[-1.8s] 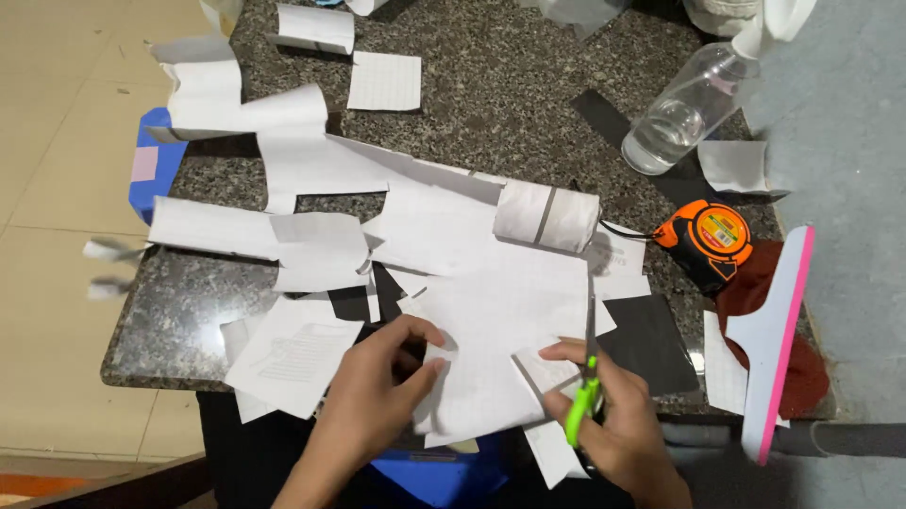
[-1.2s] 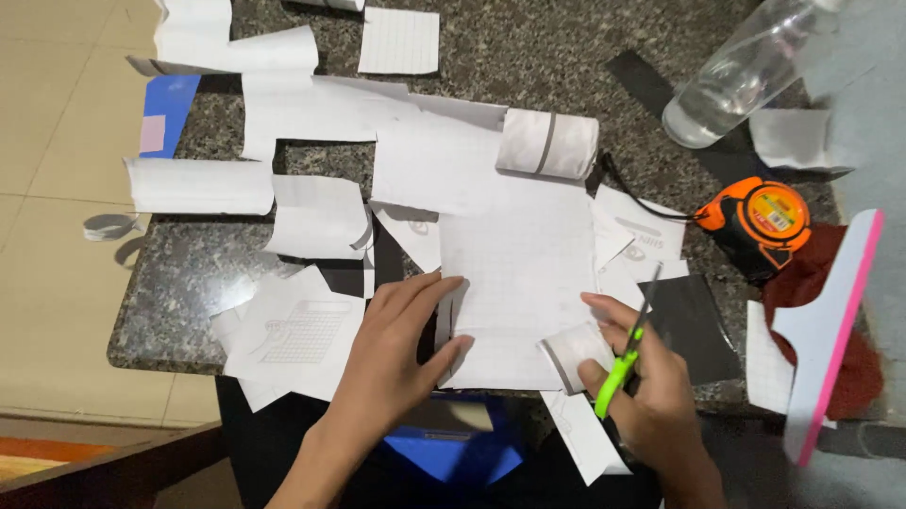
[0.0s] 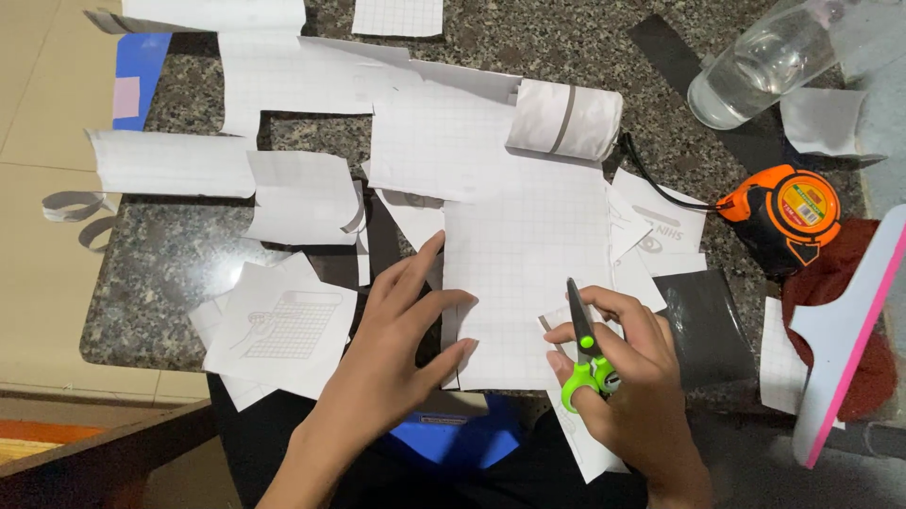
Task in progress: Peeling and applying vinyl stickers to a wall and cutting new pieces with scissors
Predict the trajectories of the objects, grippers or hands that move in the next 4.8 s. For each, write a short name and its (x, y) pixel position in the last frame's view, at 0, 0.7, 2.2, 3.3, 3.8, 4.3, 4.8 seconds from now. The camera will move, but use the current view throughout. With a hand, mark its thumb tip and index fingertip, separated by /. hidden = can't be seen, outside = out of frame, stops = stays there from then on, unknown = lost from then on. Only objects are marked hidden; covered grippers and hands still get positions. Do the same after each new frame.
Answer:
green-handled scissors: (586, 353) (584, 353) (580, 353) (580, 352) (583, 345) (534, 333) (538, 326)
left hand: (471, 346)/(469, 307) (463, 321)/(460, 309) (451, 290)/(446, 289) (447, 292)/(441, 276) (473, 385)/(474, 339) (476, 395)/(474, 332) (476, 397)/(472, 330)
right hand: (558, 361)/(552, 340) (560, 361)/(552, 340) (564, 370)/(549, 345) (559, 364)/(550, 345) (561, 369)/(550, 346) (509, 365)/(539, 341) (499, 354)/(539, 338)

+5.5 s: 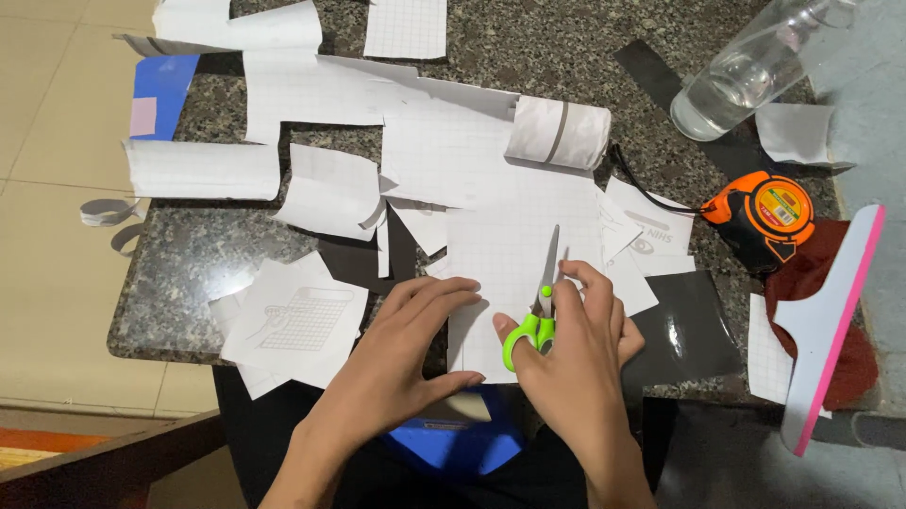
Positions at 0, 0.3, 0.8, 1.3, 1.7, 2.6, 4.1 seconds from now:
green-handled scissors: (542, 303) (544, 297) (538, 293) (541, 295) (541, 295) (542, 310) (556, 415)
large grid-backed vinyl sheet with rolled end: (494, 204) (494, 203) (494, 202) (494, 205) (494, 205) (493, 215) (491, 229)
left hand: (483, 381)/(478, 298) (483, 379)/(478, 298) (483, 364)/(471, 293) (478, 344)/(470, 304) (478, 339)/(470, 292) (461, 347)/(453, 323) (474, 346)/(462, 334)
right hand: (503, 325)/(539, 312) (501, 318)/(543, 302) (501, 317)/(534, 310) (499, 317)/(537, 309) (500, 318)/(539, 300) (504, 331)/(540, 323) (569, 432)/(539, 480)

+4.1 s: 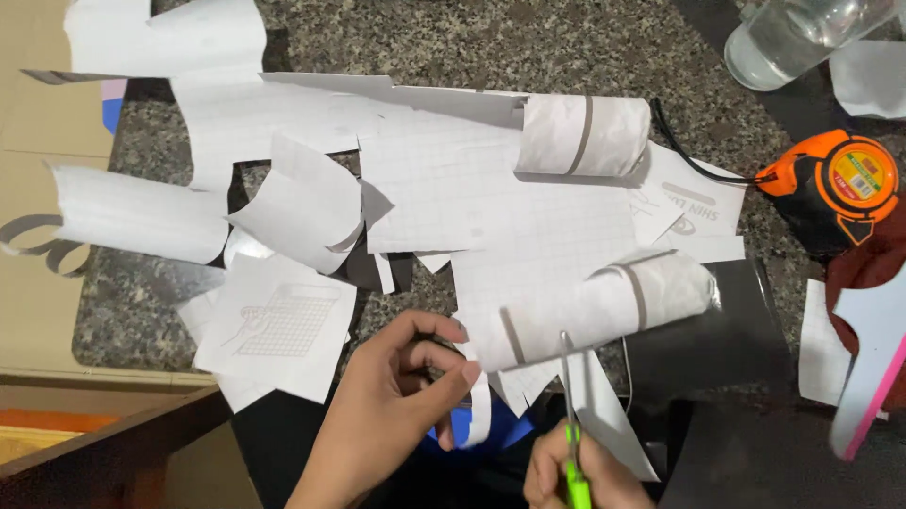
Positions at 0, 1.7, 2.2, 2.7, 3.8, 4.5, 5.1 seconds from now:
green-handled scissors: (572, 431) (534, 463) (530, 475) (521, 470) (492, 449) (492, 438) (494, 434)
large grid-backed vinyl sheet with rolled end: (495, 219) (491, 242) (493, 245) (488, 248) stops
left hand: (478, 364)/(464, 345) (474, 387)/(453, 378) (474, 389)/(451, 386) (472, 398)/(450, 389) (463, 351)/(460, 389) stops
right hand: (587, 459)/(553, 499) (529, 462)/(534, 496) (509, 453)/(527, 505) (449, 428)/(435, 432) (479, 431)/(477, 456) (480, 451)/(464, 436) (478, 444)/(463, 454)

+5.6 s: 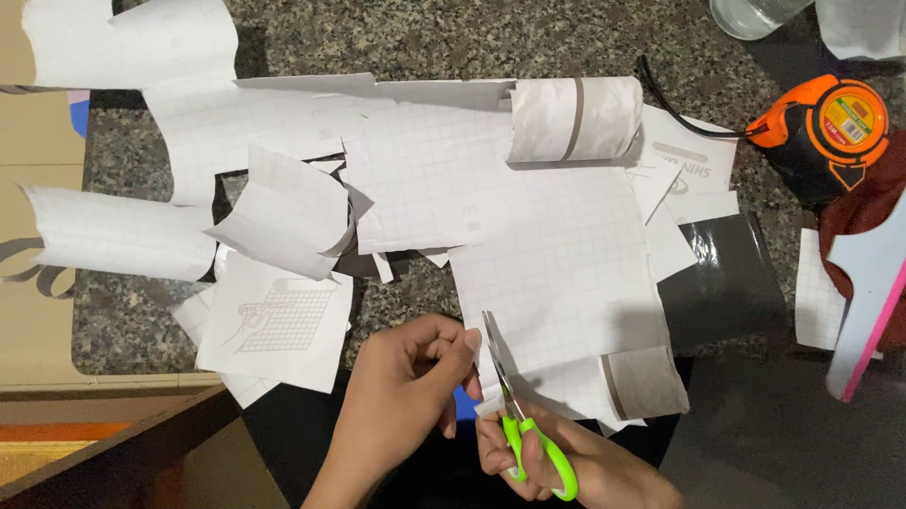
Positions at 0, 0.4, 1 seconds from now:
right hand: (501, 431)/(514, 461) (498, 431)/(468, 431) (494, 431)/(482, 436)

